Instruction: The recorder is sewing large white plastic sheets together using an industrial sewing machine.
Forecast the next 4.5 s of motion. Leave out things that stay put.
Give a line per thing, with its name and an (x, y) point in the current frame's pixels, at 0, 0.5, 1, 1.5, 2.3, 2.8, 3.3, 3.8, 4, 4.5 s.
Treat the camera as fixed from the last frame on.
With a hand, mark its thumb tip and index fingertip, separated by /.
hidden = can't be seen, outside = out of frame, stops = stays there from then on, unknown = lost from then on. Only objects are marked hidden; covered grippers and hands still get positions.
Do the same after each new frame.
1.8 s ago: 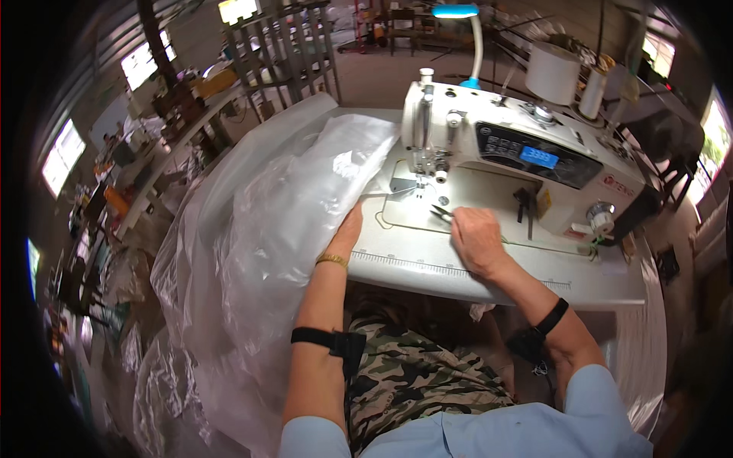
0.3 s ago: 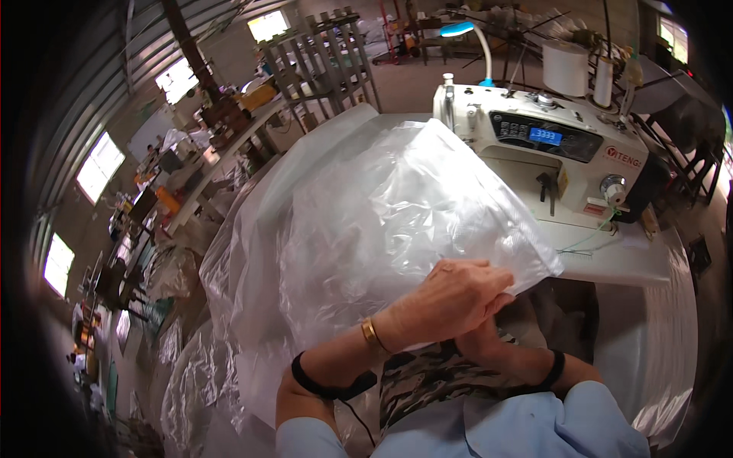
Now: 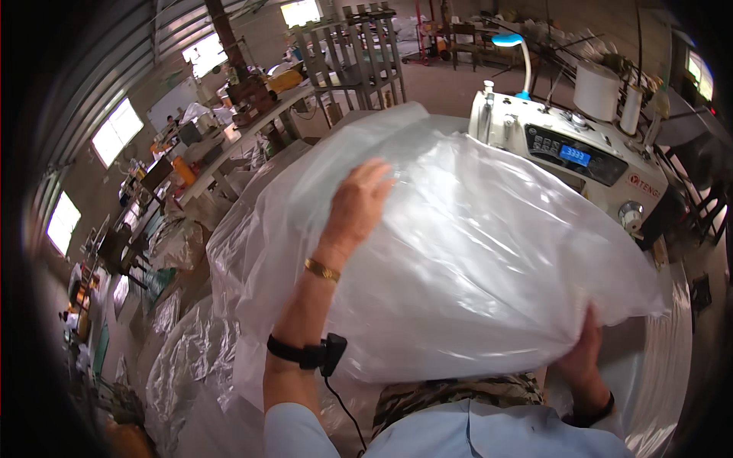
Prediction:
clear plastic bag: (470, 263) (483, 263) (398, 288) (404, 279) (384, 280) (384, 264) (393, 254) (385, 260) stops
left hand: (392, 189)/(384, 165) (335, 217)/(308, 198) (209, 262)/(197, 253) (415, 219)/(411, 203) (427, 208)/(424, 201) (458, 209)/(452, 194) (446, 197)/(438, 182) (442, 188)/(434, 174) unknown
right hand: (549, 333)/(574, 298) (620, 340)/(611, 327) (549, 286)/(539, 284) (535, 273)/(533, 266) (461, 236)/(480, 213) (465, 223)/(481, 209) (590, 369)/(611, 355) outside outside (556, 449)/(558, 448)

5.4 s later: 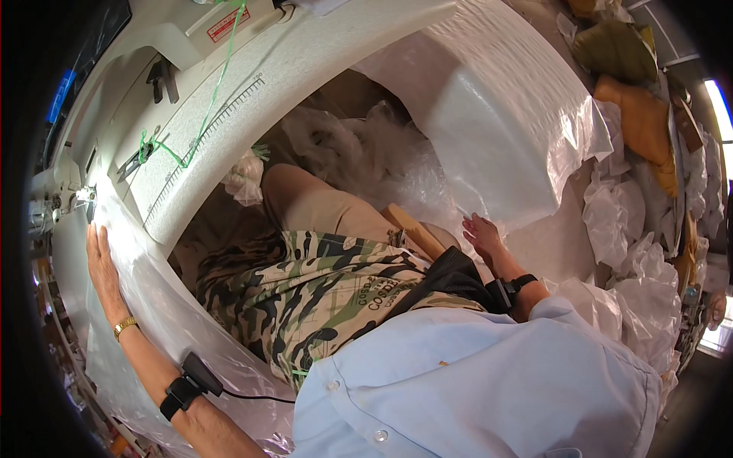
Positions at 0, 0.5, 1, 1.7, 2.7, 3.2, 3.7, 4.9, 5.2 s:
clear plastic bag: (160, 315) hidden hidden (154, 303) (142, 351) stops
white woven plastic sheet: (504, 126) (504, 126) (509, 110) (507, 104) (457, 117) (511, 132) (155, 178) (118, 344) (165, 356)
right hand: (474, 213)/(471, 216) (485, 215)/(485, 211) (505, 203)/(509, 201) (551, 151)/(546, 158) (550, 166)/(528, 149) (662, 80)/(649, 52) unknown

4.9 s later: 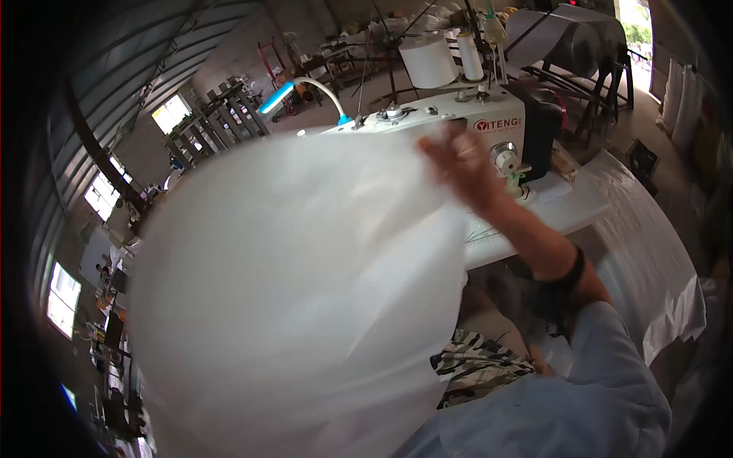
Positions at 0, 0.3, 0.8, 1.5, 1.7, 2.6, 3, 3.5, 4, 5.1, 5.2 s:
clear plastic bag: (311, 319) (311, 319) (311, 319) (221, 297) (220, 305) (189, 343) (187, 356) (193, 360) (213, 323) (359, 287) (365, 288)
white woven plastic sheet: (298, 298) (313, 336) (315, 340) (302, 355) (306, 362) (283, 367) (284, 380) (282, 387) (319, 370) (348, 362) (353, 358)
left hand: (117, 335)/(101, 316) (74, 339)/(61, 316) (102, 359)/(96, 346) (363, 260)/(363, 257) (365, 258)/(365, 263) (356, 261)/(349, 265) (349, 268)/(341, 275) (344, 271)/(334, 274) (301, 267)/(294, 280) (296, 252)/(290, 262) (305, 247)/(298, 257)
right hand: (432, 134)/(436, 147) (345, 232)/(354, 233) (360, 244)/(372, 240) (383, 227)/(389, 221) (404, 211)/(416, 207) (360, 256)/(358, 249) (356, 263)/(355, 253) (351, 267)/(359, 266) (340, 279)/(340, 267) (386, 285)/(393, 289) (393, 276)/(400, 270)

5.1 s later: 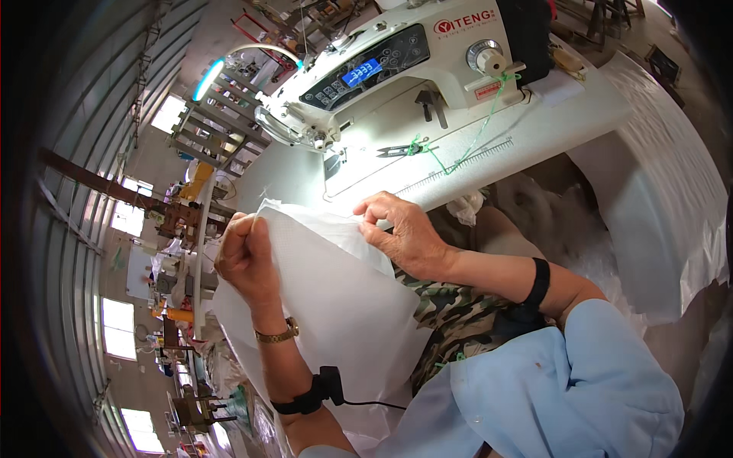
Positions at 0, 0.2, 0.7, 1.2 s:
clear plastic bag: (344, 232) (351, 232) (236, 309) (241, 302)
left hand: (259, 217)/(260, 228) (264, 211)/(263, 221) (282, 199)/(280, 210) (305, 194)/(307, 210)
right hand: (363, 227)/(375, 229) (362, 217)/(373, 209) (338, 200)/(337, 183) (337, 224)/(325, 193)

